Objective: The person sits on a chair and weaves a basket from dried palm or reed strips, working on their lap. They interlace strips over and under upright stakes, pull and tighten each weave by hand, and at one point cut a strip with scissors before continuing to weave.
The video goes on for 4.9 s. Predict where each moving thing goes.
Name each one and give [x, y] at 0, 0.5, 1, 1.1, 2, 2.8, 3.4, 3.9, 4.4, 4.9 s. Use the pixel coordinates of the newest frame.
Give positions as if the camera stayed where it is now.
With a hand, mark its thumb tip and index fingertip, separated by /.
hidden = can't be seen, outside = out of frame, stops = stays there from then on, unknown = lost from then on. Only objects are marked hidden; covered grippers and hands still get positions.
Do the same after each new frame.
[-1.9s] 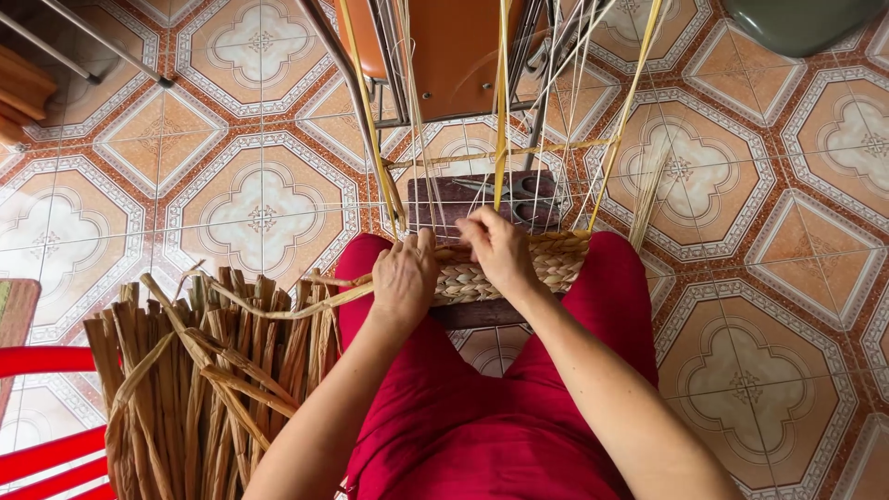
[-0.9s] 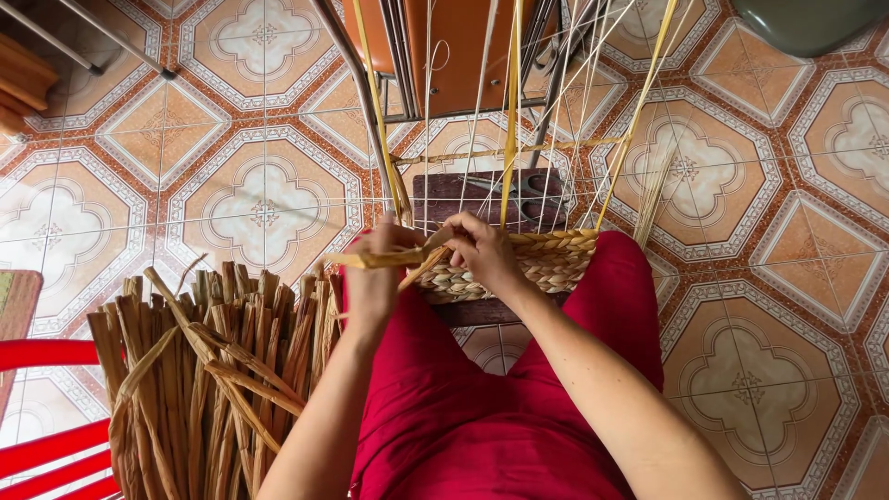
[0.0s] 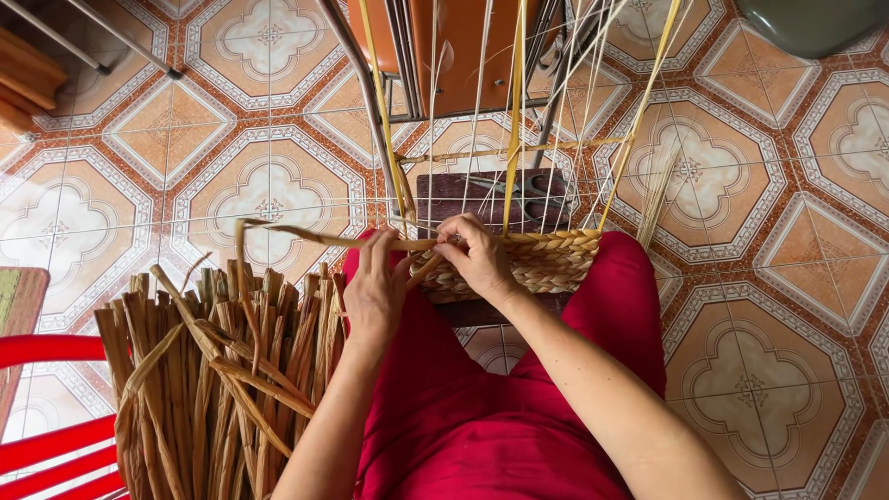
long dried reed strip: [320, 239] [301, 290] [330, 281] [321, 292] [319, 319] [318, 315] [289, 274] [337, 221] [391, 192] [368, 224]
short dried reed strip: [424, 271] [419, 277] [358, 305] [423, 258] [424, 260] [353, 284] [410, 201] [418, 193] [411, 205] [386, 286]
left hand: [409, 256]/[387, 232] [389, 271]/[389, 269] [418, 268]/[409, 265] [413, 265]/[404, 262] [415, 249]/[403, 215] [425, 264]/[405, 257] [404, 249]/[394, 249] [407, 247]/[392, 215] [401, 227]/[414, 221] [369, 236]/[372, 243]
right hand: [434, 244]/[442, 237] [454, 206]/[456, 210] [445, 247]/[444, 245] [436, 258]/[435, 240] [434, 237]/[431, 236] [430, 236]/[433, 231] [419, 252]/[411, 239] [424, 239]/[428, 233] [419, 243]/[417, 241] [428, 250]/[417, 236]

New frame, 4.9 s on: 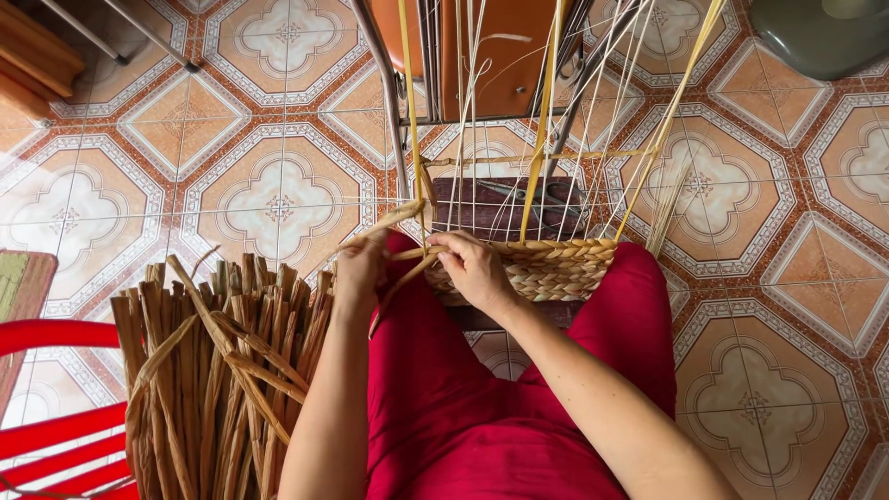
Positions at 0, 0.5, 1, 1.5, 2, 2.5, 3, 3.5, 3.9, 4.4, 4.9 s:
long dried reed strip: [382, 222] [336, 257] [276, 252] [374, 235] [384, 229] [368, 262] [407, 280] [410, 213] [396, 250] [402, 267] [556, 260]
short dried reed strip: [399, 285] [393, 287] [373, 291] [408, 254] [443, 218] [448, 257] [451, 267] [455, 278] [458, 287] [458, 287] [464, 265]
left hand: [383, 234]/[385, 242] [247, 253]/[287, 243] [417, 283]/[421, 274] [414, 248]/[416, 245] [419, 241]/[434, 241] [421, 264]/[416, 248] [438, 254]/[438, 247] [446, 248]/[435, 236] [442, 247]/[443, 241] [444, 251]/[444, 243] [434, 244]/[444, 234]
right hand: [443, 251]/[432, 236] [444, 248]/[436, 241] [404, 251]/[414, 255] [414, 247]/[411, 241] [440, 238]/[443, 217] [471, 271]/[467, 268] [464, 257]/[456, 246] [458, 262]/[449, 240] [477, 252]/[470, 217] [458, 246]/[453, 236] [586, 249]/[567, 247]

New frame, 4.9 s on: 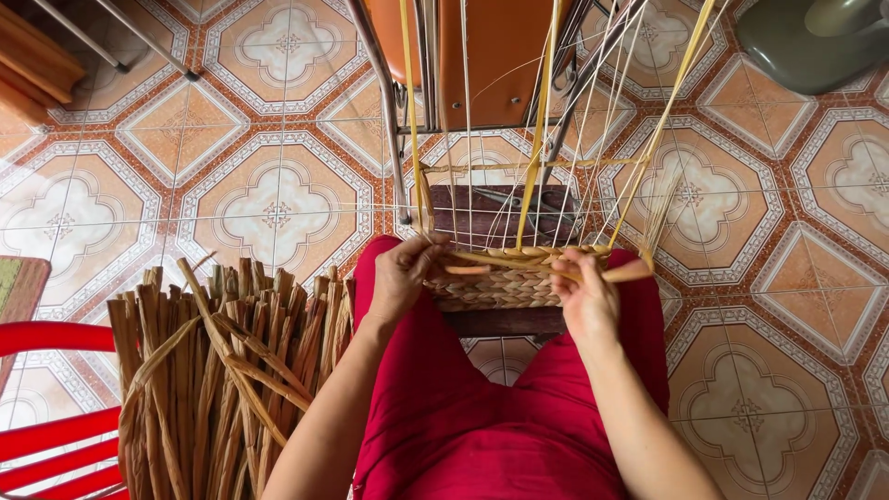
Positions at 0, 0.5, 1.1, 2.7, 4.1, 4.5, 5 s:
long dried reed strip: [556, 267] [612, 299] [606, 317] [543, 346] stops
short dried reed strip: [465, 269] [478, 260] [475, 236] hidden hidden hidden hidden
long bent dried reed strip: [268, 356] [268, 356] [268, 356] [263, 351] hidden [620, 304] [633, 304]
left hand: [436, 248]/[445, 238] [455, 264]/[464, 253] [453, 253]/[461, 243] [326, 277]/[316, 277] [458, 251]/[453, 244] [455, 265]/[452, 258] [458, 246]/[449, 246]
right hand: [585, 255]/[567, 253] [488, 255]/[482, 253] [471, 251]/[465, 243] [492, 258]/[506, 262] unknown

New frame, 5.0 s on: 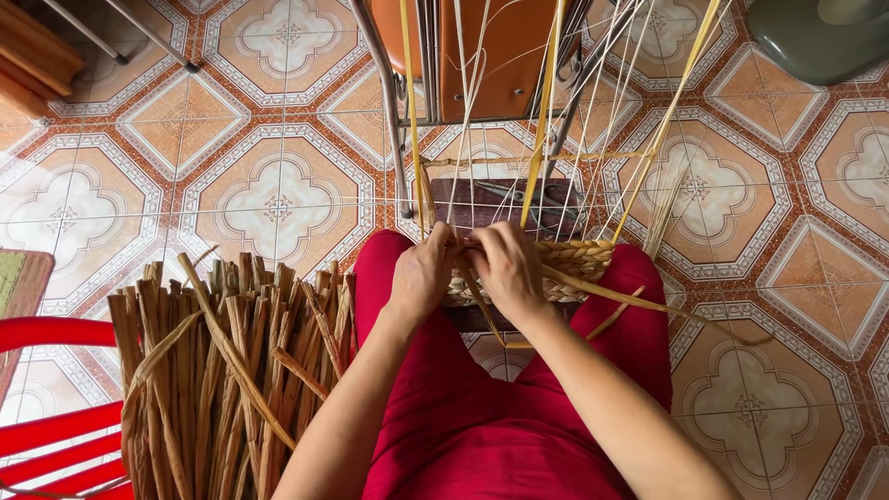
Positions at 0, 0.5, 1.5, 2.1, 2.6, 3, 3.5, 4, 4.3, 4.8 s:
long dried reed strip: [528, 344] [621, 301] [569, 225] [584, 259] [598, 259] [593, 257] [590, 259] [597, 257] [623, 262] [555, 252]
long bent dried reed strip: [632, 300] [651, 310] [555, 329] [591, 347] [650, 370] [655, 369] [640, 149] [664, 107] [717, 255] [722, 357]
left hand: [455, 243]/[446, 243] [470, 254]/[467, 246] [473, 239]/[463, 237] [466, 241]/[460, 230] [473, 228]/[465, 228] [472, 229]/[471, 230] [482, 247]/[469, 244] [475, 230]/[473, 231] [486, 243]/[484, 231] [471, 239]/[473, 227]
right hand: [473, 250]/[480, 242] [504, 243]/[506, 242] [566, 248]/[554, 251] [542, 252]/[554, 251] [494, 274]/[500, 245] [495, 266]/[500, 254] [503, 257]/[501, 246] [533, 234]/[521, 238] [523, 236]/[520, 223] [563, 263]/[576, 268]

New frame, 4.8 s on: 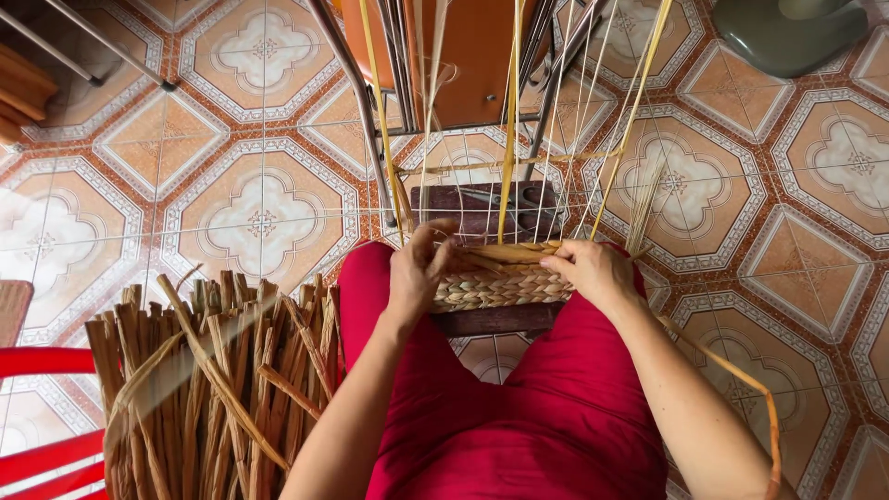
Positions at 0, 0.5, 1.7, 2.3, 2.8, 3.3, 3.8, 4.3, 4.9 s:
long dried reed strip: [535, 254] [536, 267] [562, 194] [540, 254] [596, 309] [607, 263] stops
long bent dried reed strip: [702, 350] [655, 292] [646, 333] [664, 348] [658, 341] [655, 136] [510, 97] [422, 160] [506, 197]
left hand: [452, 245]/[454, 233] [464, 238]/[464, 234] [474, 237]/[472, 240] [479, 239]/[478, 237] [484, 230]/[480, 225] [488, 250]/[475, 260] [484, 248]/[476, 241] [494, 239]/[493, 240] [491, 240]/[488, 240]
right hand: [546, 264]/[560, 268] [482, 287]/[491, 284] [551, 225]/[542, 228] [538, 255]/[550, 257] [507, 273]/[507, 267] [529, 247]/[531, 245] [495, 229]/[505, 220] [513, 227]/[513, 225] [542, 267]/[539, 268]

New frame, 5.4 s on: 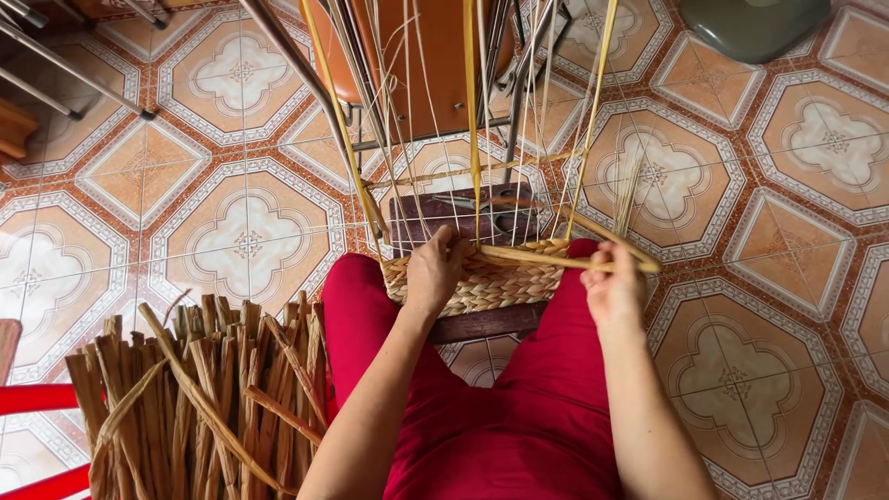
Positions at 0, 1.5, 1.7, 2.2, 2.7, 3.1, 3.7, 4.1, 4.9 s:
long dried reed strip: [556, 246] [552, 224] [561, 235] [547, 249] [541, 245] [610, 273] [554, 266] [551, 247] [563, 211]
long bent dried reed strip: [639, 261] [543, 281] [632, 315] [567, 281] [647, 263] [606, 196] [568, 250] [571, 270] [631, 274]
left hand: [467, 240]/[463, 236] [491, 247]/[488, 239] [497, 246]/[493, 238] [498, 237]/[496, 240] [515, 257]/[503, 244] [497, 246]/[497, 243] [523, 245]/[519, 231] [514, 237]/[509, 232] [520, 242]/[514, 244]
right hand: [617, 241]/[604, 251] [565, 235]/[558, 232] [557, 258]/[546, 254] [552, 250]/[561, 248] [543, 255]/[542, 250] [524, 226]/[519, 213] [563, 256]/[566, 234] [569, 248]/[586, 249] [543, 247]/[542, 242]

